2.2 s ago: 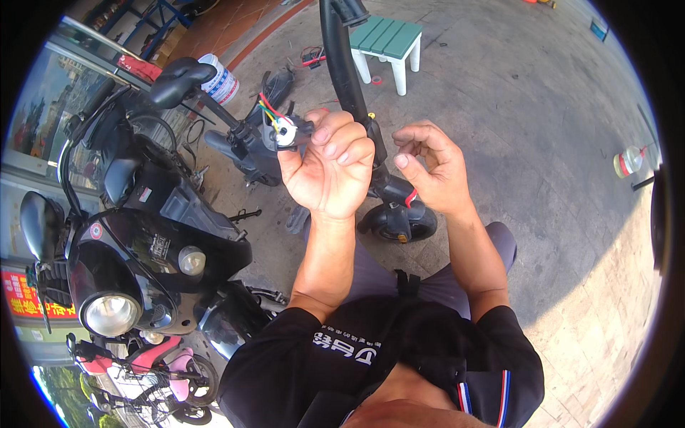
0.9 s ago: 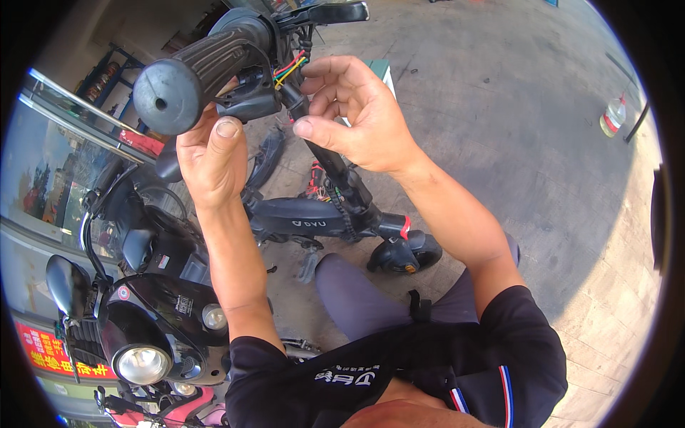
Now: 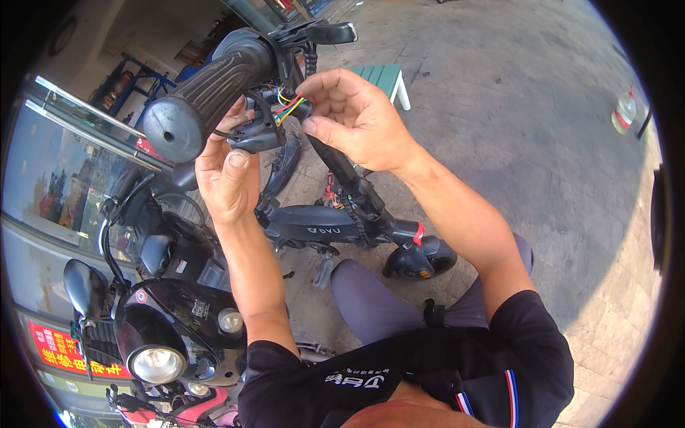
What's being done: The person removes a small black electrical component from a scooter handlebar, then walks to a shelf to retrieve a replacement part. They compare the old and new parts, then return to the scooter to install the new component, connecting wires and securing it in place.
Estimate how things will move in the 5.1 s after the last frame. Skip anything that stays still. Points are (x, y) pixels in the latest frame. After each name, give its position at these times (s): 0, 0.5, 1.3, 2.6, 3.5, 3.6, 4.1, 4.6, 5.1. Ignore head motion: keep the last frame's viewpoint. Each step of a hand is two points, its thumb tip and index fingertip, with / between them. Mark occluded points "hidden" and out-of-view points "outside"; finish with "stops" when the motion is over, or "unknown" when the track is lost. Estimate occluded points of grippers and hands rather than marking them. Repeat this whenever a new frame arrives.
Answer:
black ignition switch cylinder with red, green and yellow wires: (257, 131) (273, 180) (304, 181) (298, 176) (296, 179) (298, 181) (307, 179) (307, 186) (306, 191)
black plastic switch bracket: (257, 143) (276, 192) (312, 195) (306, 189) (305, 190) (306, 192) (317, 187) (318, 195) (317, 201)
left hand: (241, 159)/(237, 115) (266, 212)/(258, 167) (307, 212)/(280, 182) (304, 206)/(276, 180) (301, 209)/(275, 182) (303, 210)/(277, 183) (316, 207)/(287, 184) (314, 214)/(286, 192) (310, 219)/(284, 195)
right hand: (307, 127)/(297, 91) (310, 128)/(302, 93) (317, 125)/(303, 89) (313, 127)/(303, 93) (309, 129)/(300, 95) (309, 127)/(300, 97) (314, 122)/(306, 89) (314, 124)/(305, 92) (321, 124)/(310, 88)

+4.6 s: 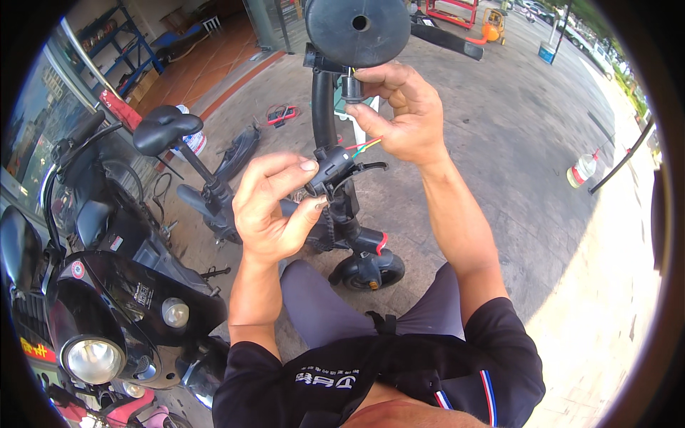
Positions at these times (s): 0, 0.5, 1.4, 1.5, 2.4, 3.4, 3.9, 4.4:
black ignition switch cylinder with red, green and yellow wires: (332, 167) (328, 172) (323, 173) (324, 173) (324, 176) (319, 180) stops
black plastic switch bracket: (341, 179) (337, 184) (333, 186) (333, 185) (333, 189) (328, 193) (330, 194) (329, 198)
left hand: (329, 198)/(309, 167) (323, 203)/(303, 170) (320, 206)/(301, 172) (320, 206)/(301, 172) (321, 207)/(300, 174) (319, 212)/(297, 180) stops

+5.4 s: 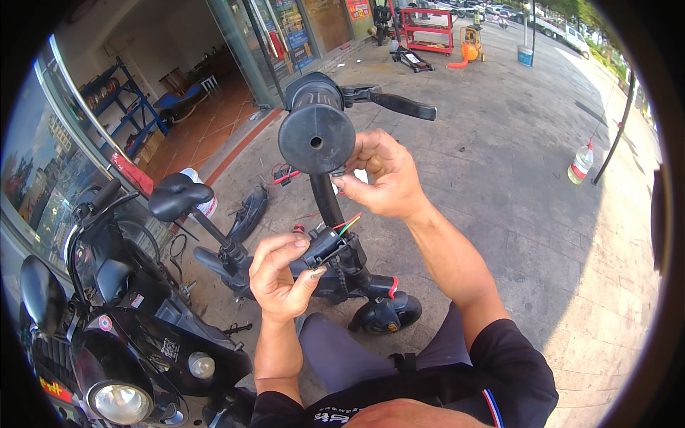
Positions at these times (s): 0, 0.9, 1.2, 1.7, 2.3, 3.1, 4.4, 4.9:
black ignition switch cylinder with red, green and yellow wires: (321, 245) (359, 258) (376, 262) (381, 260) (383, 256) (389, 251) (383, 255) (377, 252)
black plastic switch bracket: (330, 255) (364, 269) (380, 270) (385, 267) (388, 263) (395, 261) (386, 259) (380, 257)
left hand: (323, 271)/(301, 245) (360, 280)/(345, 253) (367, 280)/(356, 254) (377, 280)/(365, 253) (377, 277)/(367, 247) (383, 272)/(375, 243) (380, 274)/(369, 245) (374, 270)/(362, 243)
right hand: (337, 184)/(339, 149) (369, 285)/(361, 242) (377, 280)/(373, 252) (383, 279)/(381, 252) (386, 276)/(383, 249) (393, 273)/(390, 243) (388, 274)/(385, 248) (381, 272)/(378, 244)

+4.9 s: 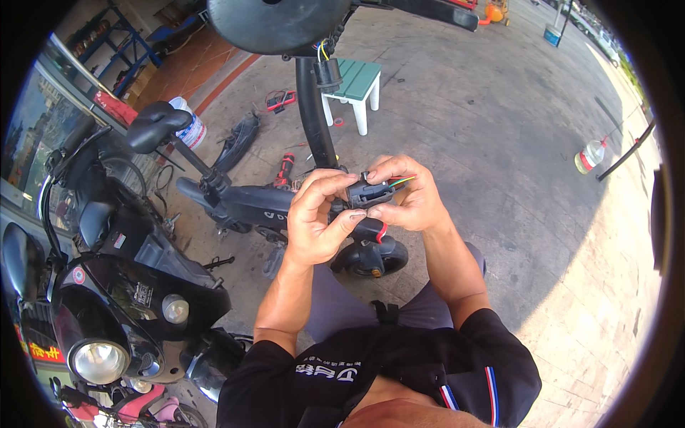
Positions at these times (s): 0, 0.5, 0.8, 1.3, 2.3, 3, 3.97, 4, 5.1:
right hand: (371, 217)/(371, 184) (368, 218)/(367, 183) (370, 219)/(370, 189) (380, 215)/(380, 176) (378, 217)/(378, 190) (377, 223)/(377, 180) (382, 218)/(388, 180) (382, 218)/(388, 180) (381, 217)/(383, 186)

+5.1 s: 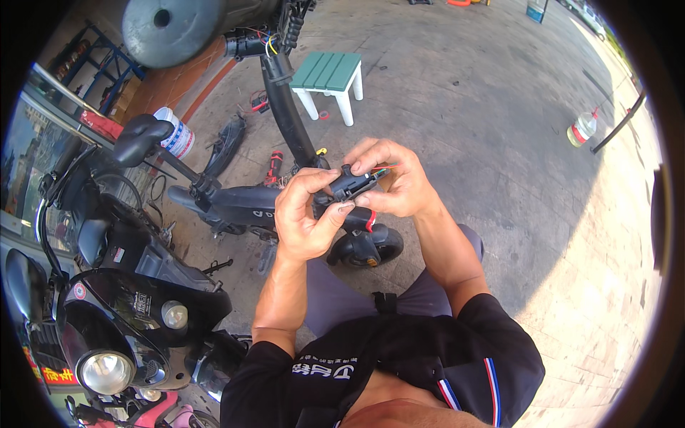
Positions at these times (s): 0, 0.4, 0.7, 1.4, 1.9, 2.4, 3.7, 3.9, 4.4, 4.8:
black ignition switch cylinder with red, green and yellow wires: (351, 183) (353, 178) (354, 170) hidden hidden outside outside outside outside outside
black plastic switch bracket: (359, 192) (358, 185) (361, 178) hidden hidden outside outside outside outside outside
left hand: (350, 204)/(333, 176) (350, 199)/(335, 168) (351, 195)/(337, 160) unknown
right hand: (359, 205)/(357, 174) (359, 197)/(356, 166) (364, 191)/(359, 158) unknown

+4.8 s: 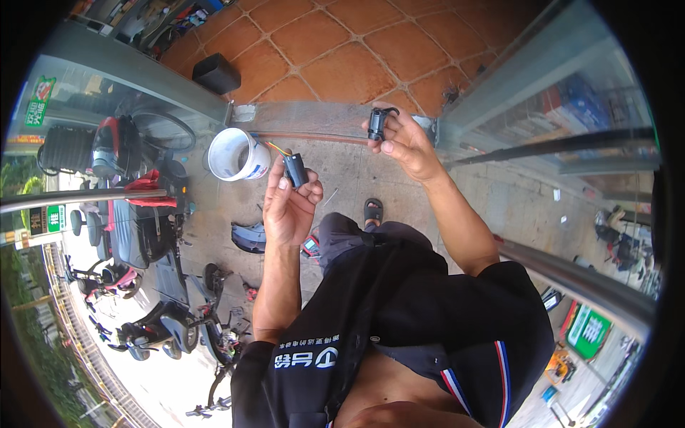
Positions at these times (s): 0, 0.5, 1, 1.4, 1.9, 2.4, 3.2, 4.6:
black ignition switch cylinder with red, green and yellow wires: (295, 170) (279, 12) outside outside outside outside outside outside
black plastic switch bracket: (378, 124) (342, 17) outside outside outside outside outside hidden
left hand: (282, 183)/(287, 156) (269, 17)/(277, 10) outside outside outside outside outside outside
right hand: (385, 149)/(377, 110) (344, 23)/(343, 12) outside outside outside outside outside outside

